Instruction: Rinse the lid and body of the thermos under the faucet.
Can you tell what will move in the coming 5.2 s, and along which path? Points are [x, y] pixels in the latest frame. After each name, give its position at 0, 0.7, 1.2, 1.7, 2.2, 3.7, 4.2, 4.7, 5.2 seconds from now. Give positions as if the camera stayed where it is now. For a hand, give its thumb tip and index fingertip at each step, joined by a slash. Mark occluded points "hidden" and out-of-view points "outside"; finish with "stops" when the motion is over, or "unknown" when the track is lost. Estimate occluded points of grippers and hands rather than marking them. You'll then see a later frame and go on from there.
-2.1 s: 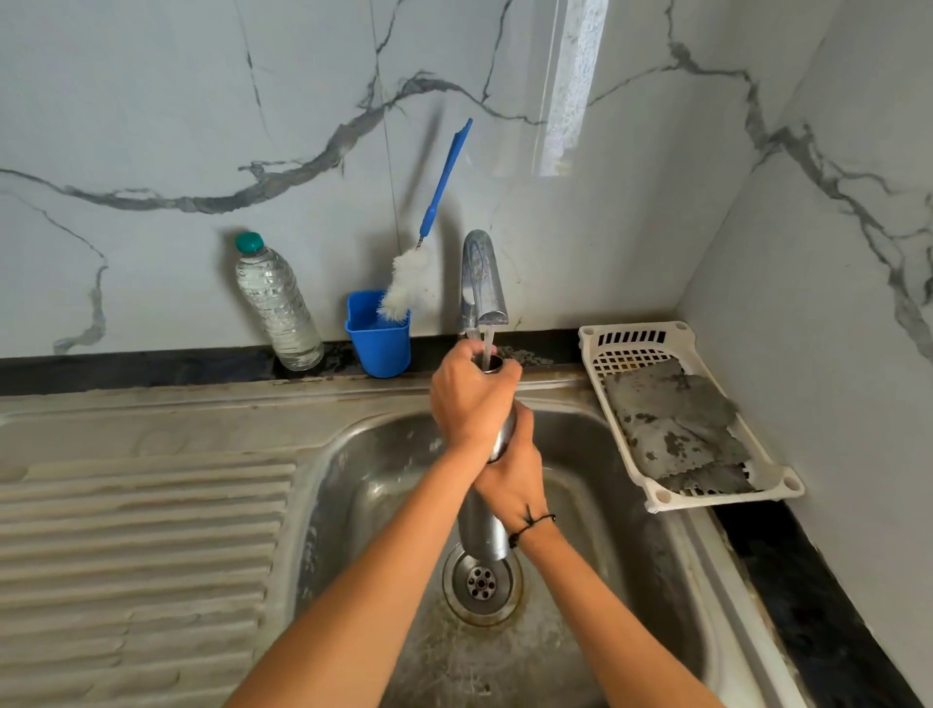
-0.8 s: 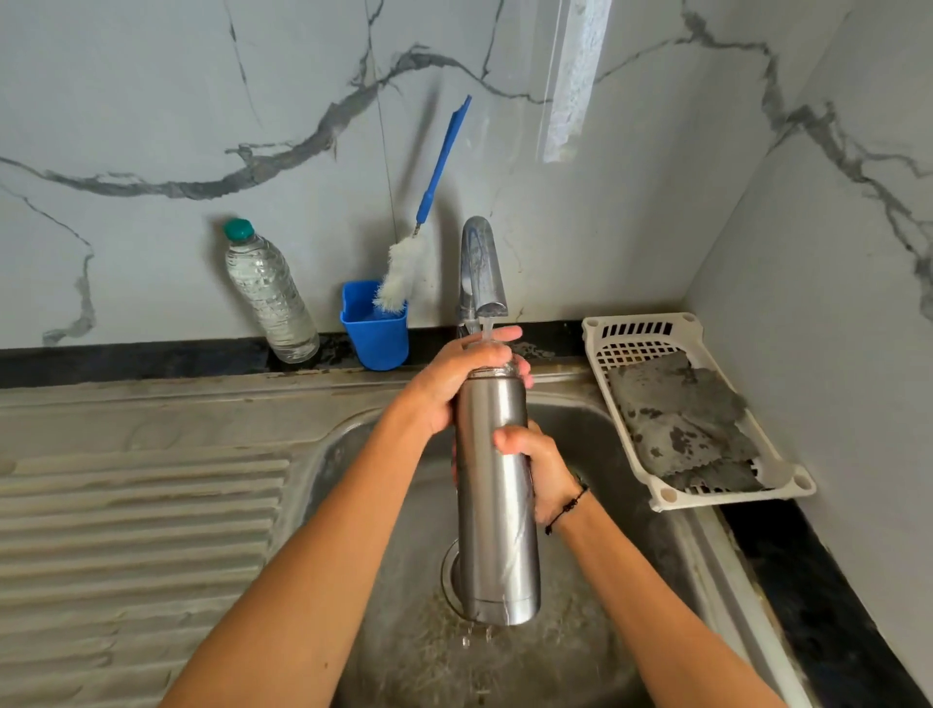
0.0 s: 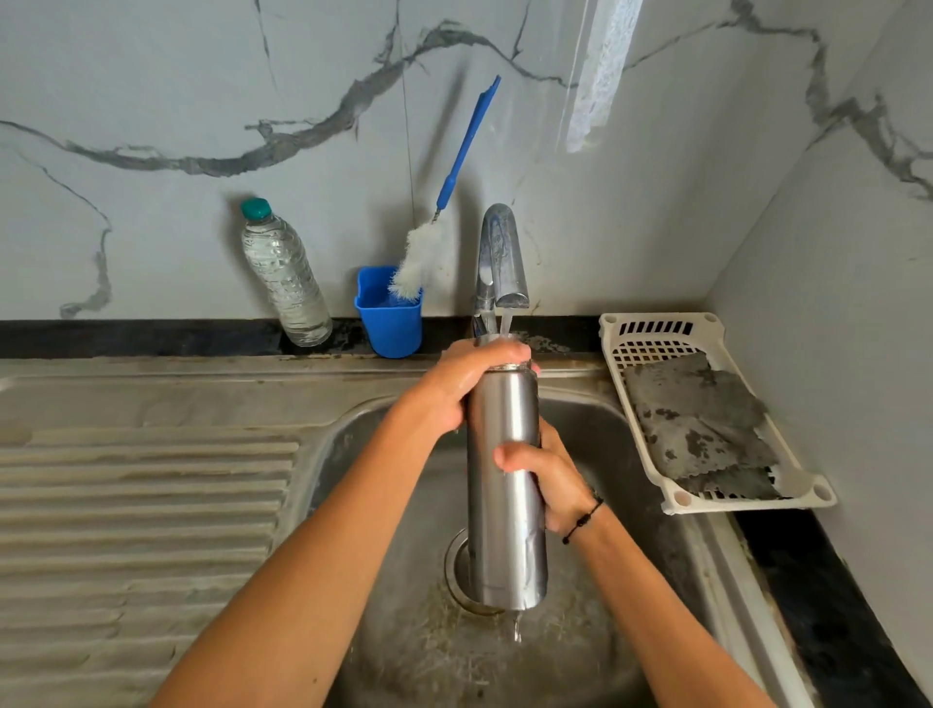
stainless steel thermos body: [506, 482] [507, 470] [460, 504] [475, 446] [491, 433] [510, 461] [505, 462] [520, 435] [490, 436]
left hand: [542, 360]/[534, 360] [547, 365]/[521, 362] [515, 402]/[503, 379] [466, 424]/[456, 404] [511, 397]/[482, 356] [539, 369]/[522, 373] [483, 313]/[510, 341] [553, 345]/[509, 315] [492, 324]/[469, 324]
right hand: [488, 460]/[476, 415] [474, 456]/[495, 410] [494, 432]/[458, 423] [498, 396]/[468, 415] [512, 436]/[472, 454] [474, 455]/[513, 405] [474, 431]/[500, 400] [484, 414]/[517, 374] [457, 479]/[502, 410]

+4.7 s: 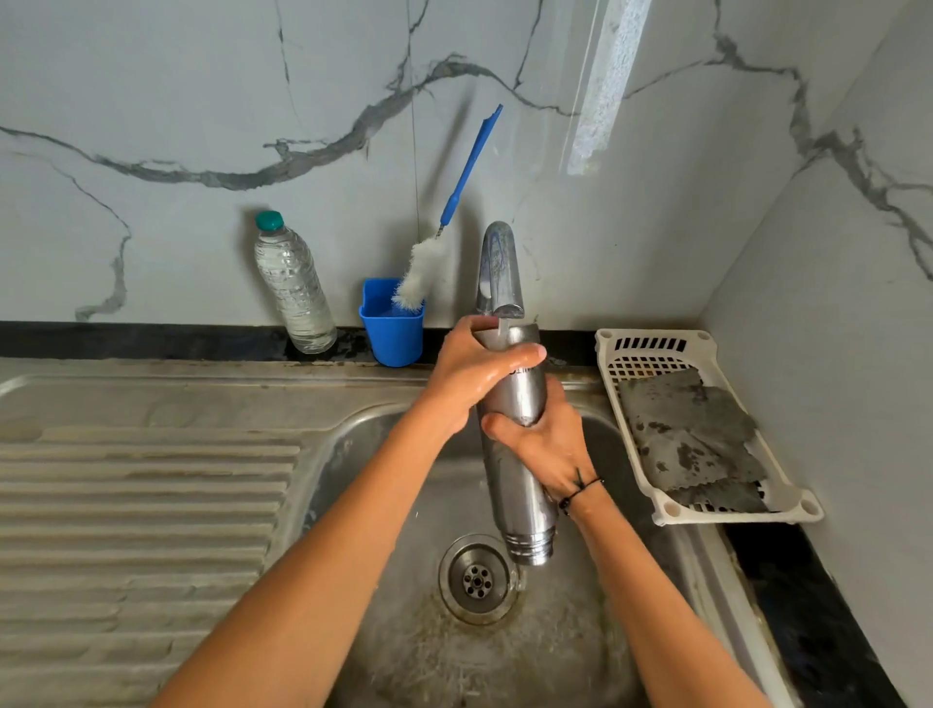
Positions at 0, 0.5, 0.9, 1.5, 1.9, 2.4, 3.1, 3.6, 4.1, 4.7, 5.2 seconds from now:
stainless steel thermos body: [515, 442] [486, 443] [503, 434] [493, 452] [512, 407] [502, 468] [509, 444] [501, 441] [500, 476] [496, 431] [509, 461]
left hand: [548, 356]/[507, 327] [491, 335]/[468, 335] [520, 327]/[472, 328] [514, 336]/[497, 346] [536, 425]/[504, 373] [513, 364]/[488, 325] [536, 371]/[495, 311] [526, 388]/[500, 344] [492, 334]/[494, 320] [513, 509]/[480, 446] [527, 364]/[498, 356]
right hand: [480, 420]/[513, 384] [452, 483]/[499, 418] [469, 484]/[505, 424] [477, 453]/[492, 428] [534, 378]/[492, 389] [520, 428]/[471, 454] [535, 413]/[481, 432] [509, 385]/[484, 390] [516, 413]/[466, 446] [525, 392]/[480, 420] [541, 403]/[488, 426]

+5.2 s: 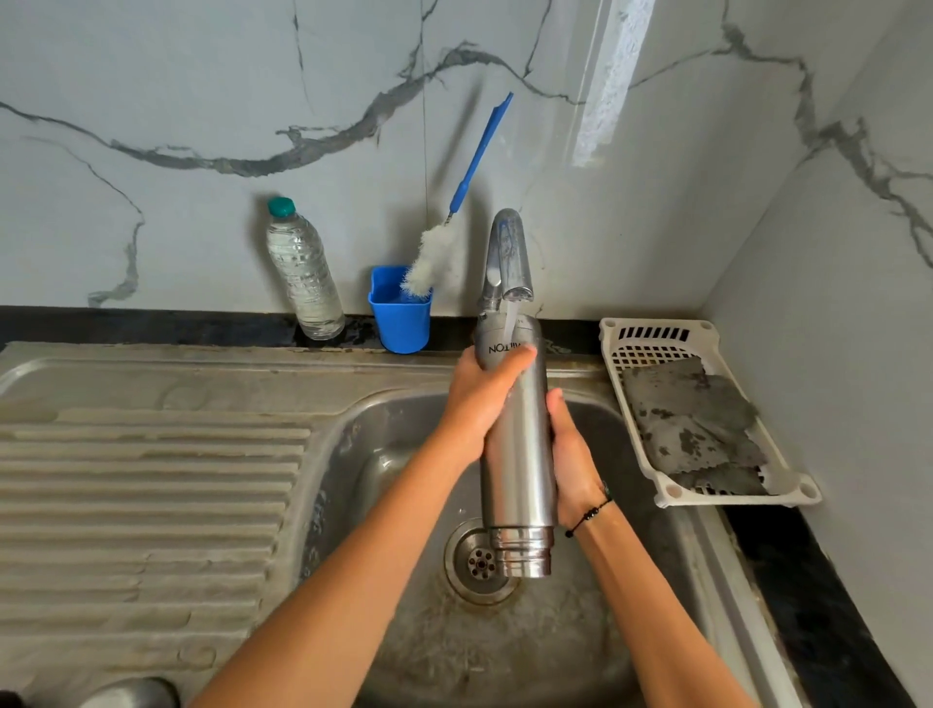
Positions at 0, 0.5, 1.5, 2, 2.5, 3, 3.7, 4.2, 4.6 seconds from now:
stainless steel thermos body: [516, 442] [506, 425] [496, 466] [517, 416] [492, 454] [513, 416] [492, 453] [520, 402] [498, 393]
left hand: [534, 347]/[505, 341] [500, 350]/[468, 317] [506, 331]/[489, 325] [537, 457]/[507, 386] [515, 316]/[503, 325] [524, 462]/[490, 404] [506, 317]/[476, 307] [519, 435]/[501, 426] [484, 410]/[457, 380]
right hand: [547, 387]/[495, 409] [490, 394]/[506, 364] [494, 412]/[504, 381] [539, 355]/[497, 376] [507, 381]/[478, 396] [539, 358]/[493, 389] [486, 395]/[496, 375] [552, 346]/[511, 364] [543, 383]/[590, 352]

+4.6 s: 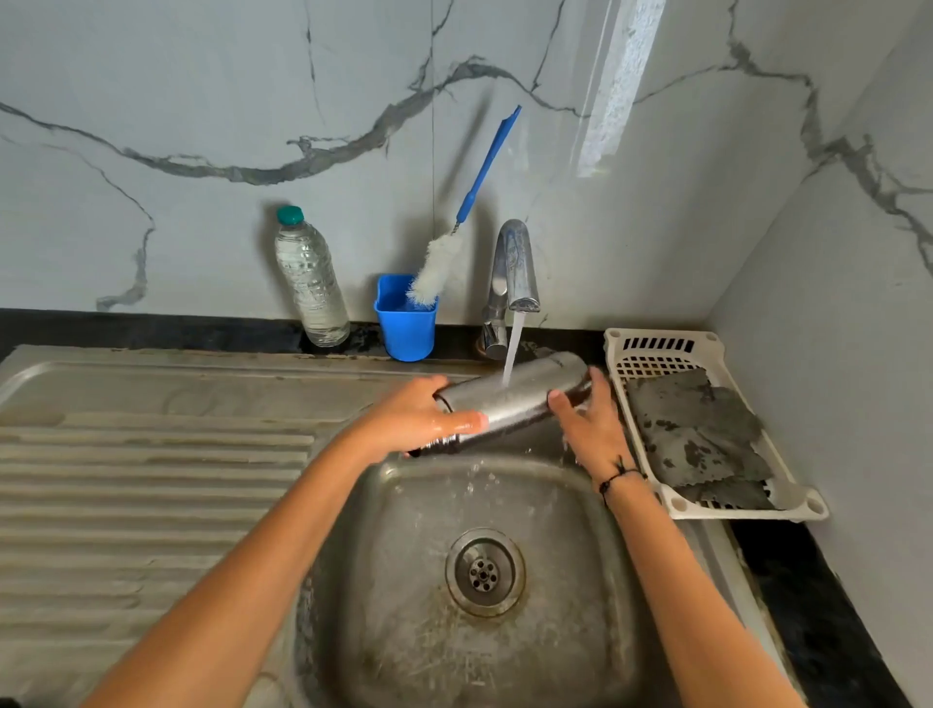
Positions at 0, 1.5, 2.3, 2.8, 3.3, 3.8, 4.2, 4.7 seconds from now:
stainless steel thermos body: [503, 403] [506, 470] [495, 445] [496, 470] [460, 495] [488, 492] [473, 524] [496, 443]
left hand: [489, 420]/[461, 390] [555, 418]/[546, 396] [511, 426]/[463, 372] [521, 430]/[495, 394] [516, 415]/[508, 430] [497, 435]/[505, 450] [500, 414]/[508, 439] [472, 369]/[504, 381]
right hand: [548, 393]/[595, 362] [488, 480]/[506, 425] [467, 450]/[508, 415] [477, 457]/[515, 418] [489, 427]/[475, 456] [503, 433]/[473, 474] [470, 482]/[485, 457] [472, 444]/[511, 393]

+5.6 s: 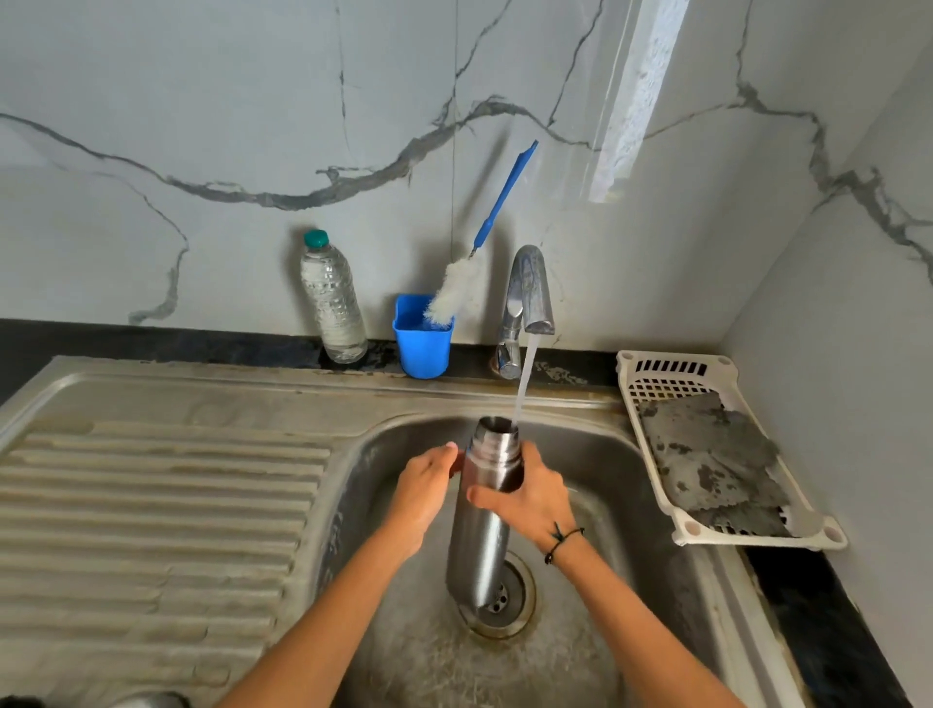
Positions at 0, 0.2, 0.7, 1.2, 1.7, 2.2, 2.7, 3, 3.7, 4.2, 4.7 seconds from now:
stainless steel thermos body: [484, 514] [488, 467] [463, 537] [450, 503] [285, 523] outside outside outside outside stops
left hand: [451, 443]/[469, 454] [455, 459]/[469, 476] [463, 536]/[455, 499] [478, 613]/[396, 461] [293, 568]/[217, 500] outside outside outside outside [183, 592]/[183, 577] [492, 437]/[500, 427]
right hand: [468, 491]/[501, 455] [493, 430]/[519, 414] [493, 487]/[484, 528] [468, 484]/[441, 523] [304, 590]/[317, 528] outside outside outside outside [236, 561]/[245, 524] [553, 384]/[536, 366]

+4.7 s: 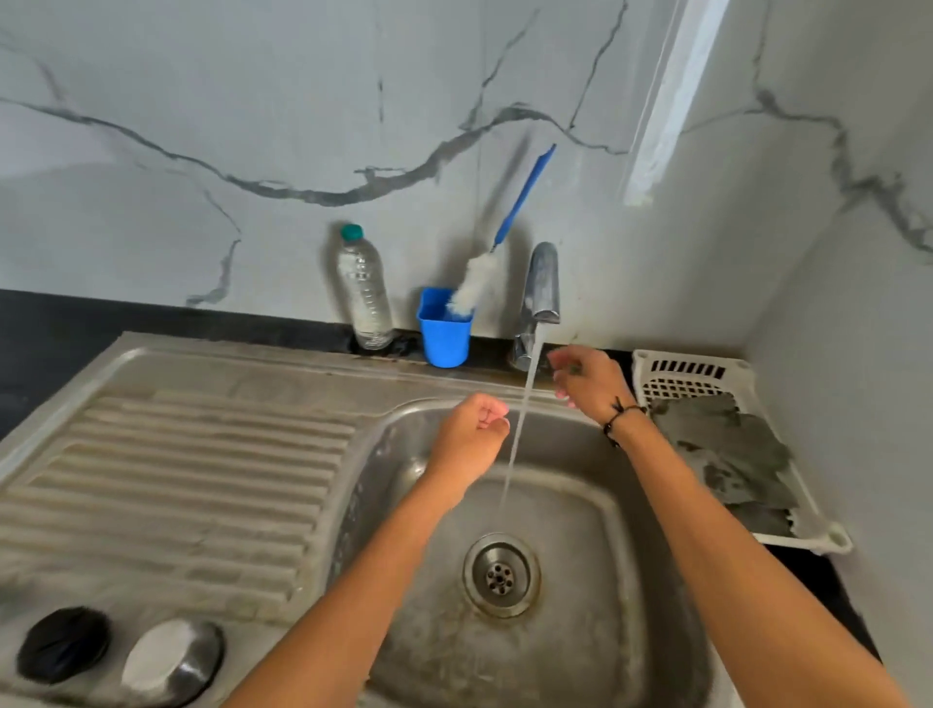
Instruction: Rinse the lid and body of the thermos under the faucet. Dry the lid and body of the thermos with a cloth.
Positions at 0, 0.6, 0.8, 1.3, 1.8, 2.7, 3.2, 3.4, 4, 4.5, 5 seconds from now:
steel cup-shaped thermos lid: [172, 661] [172, 661] [172, 661] [172, 661] [172, 661] [172, 661] [172, 661] [184, 637] [223, 581] [266, 545] hidden
grey cloth: [729, 455] [729, 455] [729, 455] [729, 455] [739, 455] [517, 529] [318, 672] [278, 668] [132, 669] [200, 595] [247, 566]
chrome faucet handle: [526, 318] [525, 330] [526, 337] stops
left hand: [500, 420]/[508, 412] [499, 395]/[509, 388] [495, 402]/[508, 395] [592, 452]/[606, 449] [575, 461]/[589, 458] [493, 509]/[498, 470] [272, 638]/[286, 594] [170, 669]/[139, 621] [160, 596]/[184, 564] [221, 538]/[245, 516] [249, 534]/[288, 513]
right hand: [563, 376]/[549, 358] [526, 363]/[517, 340] [530, 356]/[524, 337] [660, 441]/[675, 444] [687, 434]/[690, 422] [551, 501]/[513, 490] [338, 607]/[326, 588] [313, 601]/[299, 593] [207, 637]/[144, 634] [263, 588]/[226, 523] [306, 600]/[261, 527]

